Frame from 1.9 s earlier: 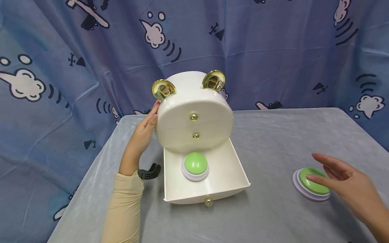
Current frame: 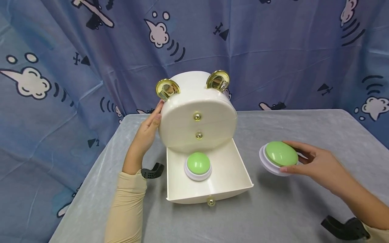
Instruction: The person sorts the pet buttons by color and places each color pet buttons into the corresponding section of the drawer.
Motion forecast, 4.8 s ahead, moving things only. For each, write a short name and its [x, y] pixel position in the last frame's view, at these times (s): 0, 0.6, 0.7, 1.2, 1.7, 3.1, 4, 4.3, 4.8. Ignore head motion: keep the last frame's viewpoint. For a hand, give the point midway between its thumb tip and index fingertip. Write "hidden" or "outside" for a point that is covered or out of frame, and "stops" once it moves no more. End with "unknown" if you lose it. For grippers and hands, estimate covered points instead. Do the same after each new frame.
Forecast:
green pet button with white base: [279, 157] [248, 159] [244, 159] [232, 164] [222, 171] [216, 181] stops
right hand: [286, 153] [254, 155] [250, 156] [236, 161] [227, 169] [232, 194] [221, 213] [218, 207] [215, 200]

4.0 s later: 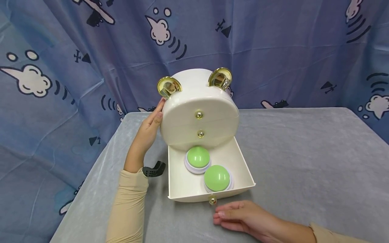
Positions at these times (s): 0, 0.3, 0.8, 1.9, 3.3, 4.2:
white drawer with gold knob: [209, 173] [209, 173] [209, 173] [205, 158] [202, 147] hidden
right hand: [222, 212] [220, 206] [217, 198] [212, 174] [208, 153] unknown

